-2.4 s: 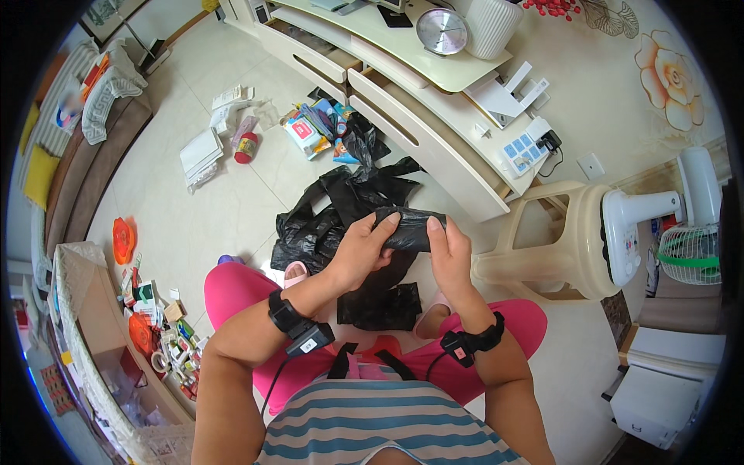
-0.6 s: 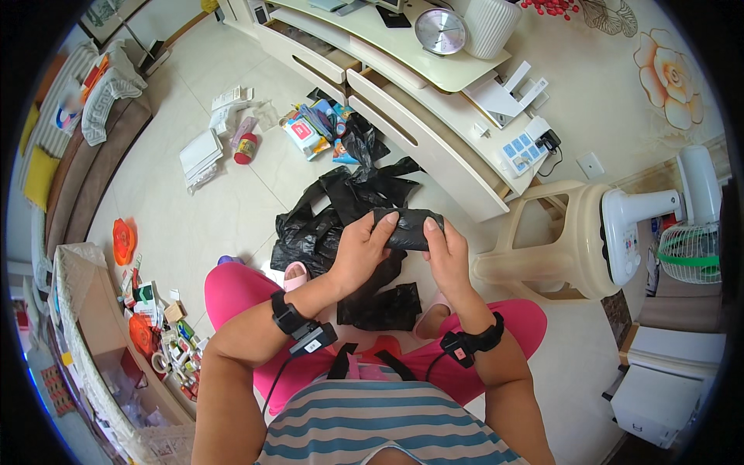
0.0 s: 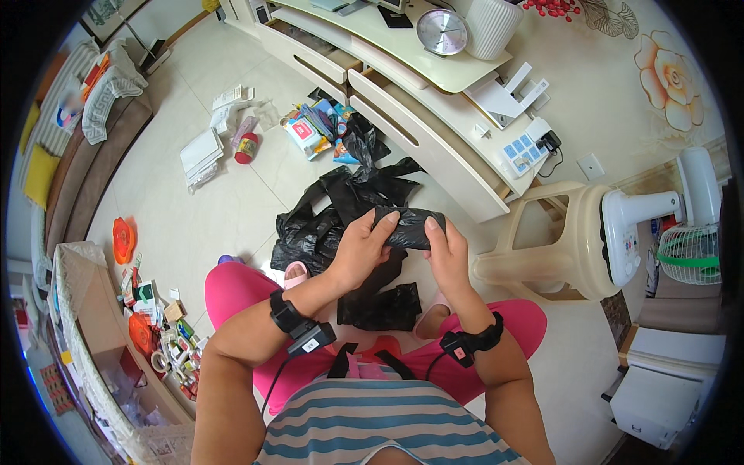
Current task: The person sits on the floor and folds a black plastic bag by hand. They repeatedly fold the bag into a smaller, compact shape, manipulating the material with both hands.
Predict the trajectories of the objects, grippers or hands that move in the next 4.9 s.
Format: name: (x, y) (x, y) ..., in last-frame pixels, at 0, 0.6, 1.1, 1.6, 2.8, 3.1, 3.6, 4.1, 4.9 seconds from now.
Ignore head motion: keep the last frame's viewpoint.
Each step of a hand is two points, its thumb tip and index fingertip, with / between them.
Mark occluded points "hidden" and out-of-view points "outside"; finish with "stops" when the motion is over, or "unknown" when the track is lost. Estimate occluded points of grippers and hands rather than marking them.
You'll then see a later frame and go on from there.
black plastic bag roll: (410, 228) (410, 226) (412, 227) (410, 228) (417, 223) (428, 223) (424, 226) (417, 225) (416, 224)
left hand: (394, 214)/(400, 226) (395, 213)/(402, 228) (395, 212)/(403, 226) (393, 214)/(399, 226) (413, 238)/(411, 217) (411, 235)/(411, 212) (405, 236)/(410, 221) (408, 231)/(411, 232) (408, 223)/(407, 228)
right hand: (431, 219)/(420, 228) (430, 222)/(431, 233) (432, 221)/(429, 233) (429, 219)/(420, 232) (435, 221)/(437, 232) (447, 222)/(452, 237) (442, 230)/(450, 240) (445, 218)/(439, 233) (439, 220)/(438, 233)

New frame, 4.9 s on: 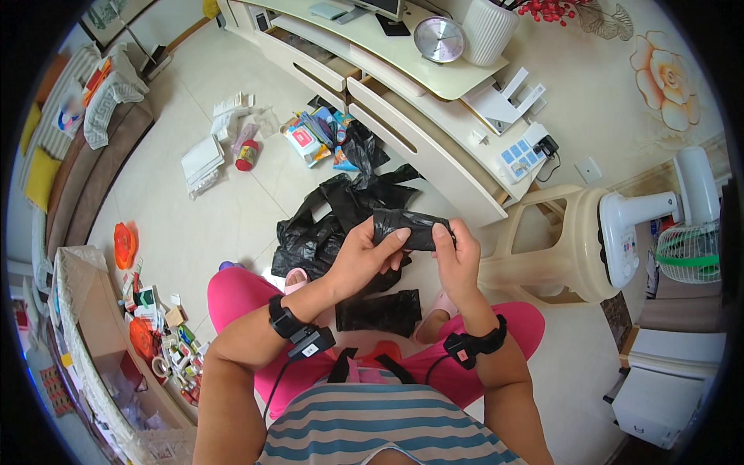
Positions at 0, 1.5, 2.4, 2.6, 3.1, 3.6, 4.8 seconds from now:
black plastic bag roll: (414, 230) (416, 179) (410, 180) (409, 181) (404, 192) (407, 212) (415, 208)
left hand: (407, 229)/(405, 234) (410, 174)/(411, 180) (402, 169)/(404, 178) (404, 175)/(406, 184) (404, 187)/(405, 197) (403, 203)/(405, 213) (409, 203)/(409, 208)
right hand: (437, 226)/(436, 239) (437, 173)/(439, 194) (426, 176)/(435, 195) (428, 175)/(433, 195) (429, 183)/(433, 199) (423, 202)/(429, 220) (426, 204)/(426, 216)

